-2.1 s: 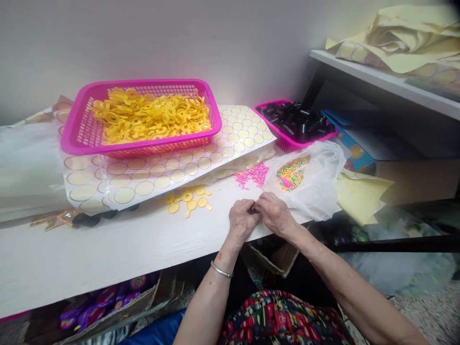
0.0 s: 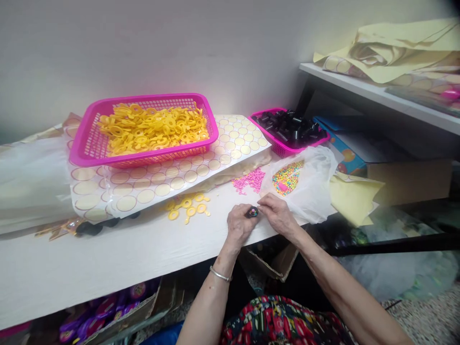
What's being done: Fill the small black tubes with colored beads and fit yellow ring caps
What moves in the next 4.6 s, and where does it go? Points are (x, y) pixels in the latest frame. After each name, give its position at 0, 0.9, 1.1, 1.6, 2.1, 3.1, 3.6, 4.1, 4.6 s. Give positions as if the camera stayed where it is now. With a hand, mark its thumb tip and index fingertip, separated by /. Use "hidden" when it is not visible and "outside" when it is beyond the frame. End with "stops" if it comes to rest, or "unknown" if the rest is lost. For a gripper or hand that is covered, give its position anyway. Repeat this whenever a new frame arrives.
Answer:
yellow ring cap: hidden hidden hidden hidden hidden (268, 252) (271, 231) (254, 209) (257, 209)
left hand: (256, 216)/(255, 213) (245, 220)/(241, 207) (256, 217)/(252, 205) (235, 219)/(233, 207) (206, 212)/(205, 217) (268, 254)/(272, 254) (265, 241)/(270, 232) (247, 208)/(247, 209) (254, 206)/(256, 207)
right hand: (261, 207)/(257, 207) (273, 217)/(268, 221) (277, 211)/(276, 219) (277, 208)/(274, 213) (281, 237)/(282, 245) (272, 253)/(261, 255) (270, 239)/(264, 233) (254, 214)/(256, 212) (253, 216)/(252, 207)

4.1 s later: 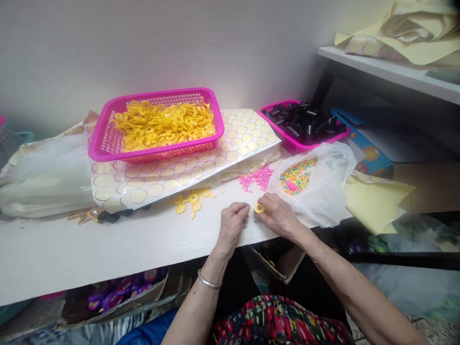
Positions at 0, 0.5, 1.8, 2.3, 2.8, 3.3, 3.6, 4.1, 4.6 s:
small black tube: (259, 209) (261, 209) (260, 213) (263, 213) hidden hidden hidden (292, 254) hidden
yellow ring cap: (259, 208) (262, 208) (261, 210) (263, 210) (270, 209) (269, 211) (266, 209) (294, 252) (316, 286)
left hand: (250, 207)/(252, 207) (259, 205)/(261, 205) (262, 202)/(259, 209) (264, 199)/(260, 209) (265, 204)/(259, 209) (267, 203)/(259, 208) (261, 213)/(262, 206) (299, 264)/(296, 243) (325, 297)/(326, 292)
right hand: (258, 213)/(260, 210) (257, 215)/(257, 206) (263, 201)/(261, 208) (264, 199)/(264, 207) (259, 214)/(264, 212) (257, 212)/(261, 212) (259, 211)/(262, 212) (313, 278)/(289, 240) (322, 313)/(303, 270)

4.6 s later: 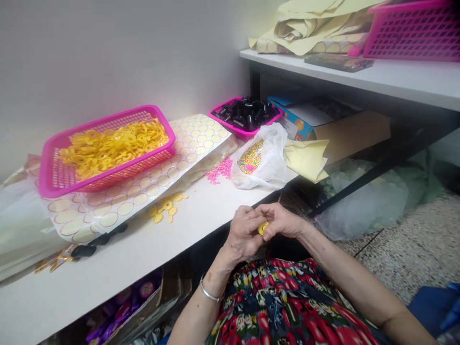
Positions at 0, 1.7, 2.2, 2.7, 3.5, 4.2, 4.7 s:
left hand: (270, 232)/(271, 229) (107, 249)/(93, 249) (122, 230)/(102, 225) (124, 232)/(113, 235) (199, 191)/(202, 192) (139, 218)/(133, 222) (138, 222)/(133, 225)

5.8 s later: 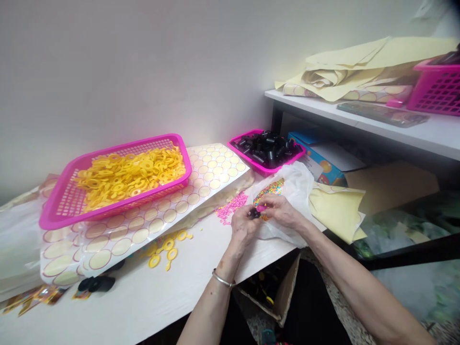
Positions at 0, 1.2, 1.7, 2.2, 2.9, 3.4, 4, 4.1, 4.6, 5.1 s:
small black tube: (254, 213) (240, 231) (242, 238) (236, 242) (238, 244) stops
left hand: (260, 218)/(259, 212) (247, 236)/(242, 228) (248, 244)/(245, 234) (247, 244)/(247, 236) (200, 237)/(206, 239) (243, 236)/(247, 242) (199, 246)/(201, 241) (181, 255)/(179, 252) (176, 259)/(176, 262) (180, 258)/(183, 263)
right hand: (260, 210)/(258, 211) (264, 210)/(264, 212) (261, 211)/(260, 214) (246, 239)/(248, 244) (254, 248)/(257, 252) (262, 270)/(266, 278) (262, 271)/(267, 278) (263, 273)/(267, 280) (246, 250)/(241, 244) (244, 252)/(239, 240)

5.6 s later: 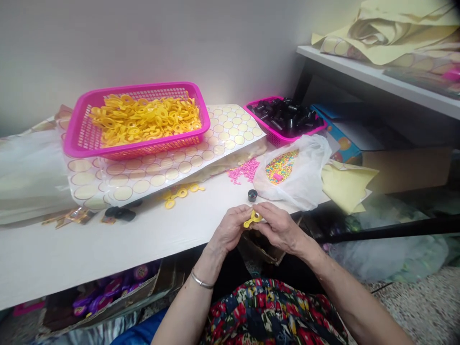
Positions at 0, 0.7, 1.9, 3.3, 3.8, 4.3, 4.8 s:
yellow ring cap: (253, 218) (256, 203) (259, 205) hidden hidden (259, 204) (259, 204)
left hand: (255, 211)/(253, 219) (236, 200)/(235, 199) (232, 181)/(233, 183) (253, 198)/(250, 195) (256, 200)/(253, 197) (249, 200)/(243, 190) (253, 202)/(256, 195)
right hand: (255, 225)/(248, 212) (255, 206)/(257, 205) (267, 211)/(263, 205) (258, 202)/(253, 200) (259, 200)/(252, 199) (263, 196)/(255, 197) (255, 193)/(252, 197)

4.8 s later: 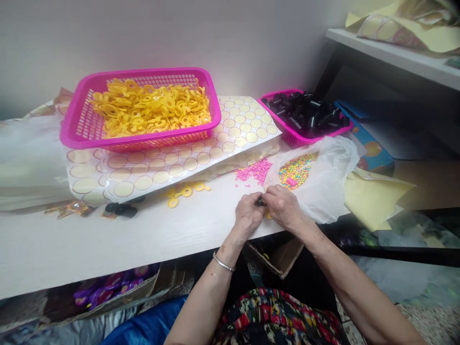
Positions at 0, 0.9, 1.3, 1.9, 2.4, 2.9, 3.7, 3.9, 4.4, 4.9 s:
small black tube: (260, 200) (261, 200) (265, 205) (265, 205) (265, 205) (262, 202) (263, 206) (264, 205) (263, 206) (270, 214)
yellow ring cap: (271, 213) (270, 212) (269, 221) (278, 241) (266, 204) (262, 199) (265, 203) (266, 202) (264, 203) (273, 210)
left hand: (263, 207)/(267, 200) (265, 208)/(264, 197) (250, 219)/(246, 209) outside (247, 211)/(246, 211) (261, 196)/(261, 199) (262, 194)/(263, 200) (264, 193)/(264, 200) (263, 193)/(263, 199) (272, 228)/(264, 205)
right hand: (266, 199)/(263, 203) (273, 213)/(271, 213) (269, 224)/(271, 221) (277, 248)/(275, 235) (269, 209)/(268, 201) (263, 204)/(261, 203) (268, 194)/(262, 198) (268, 194)/(263, 198) (266, 192)/(264, 199) (278, 215)/(276, 212)

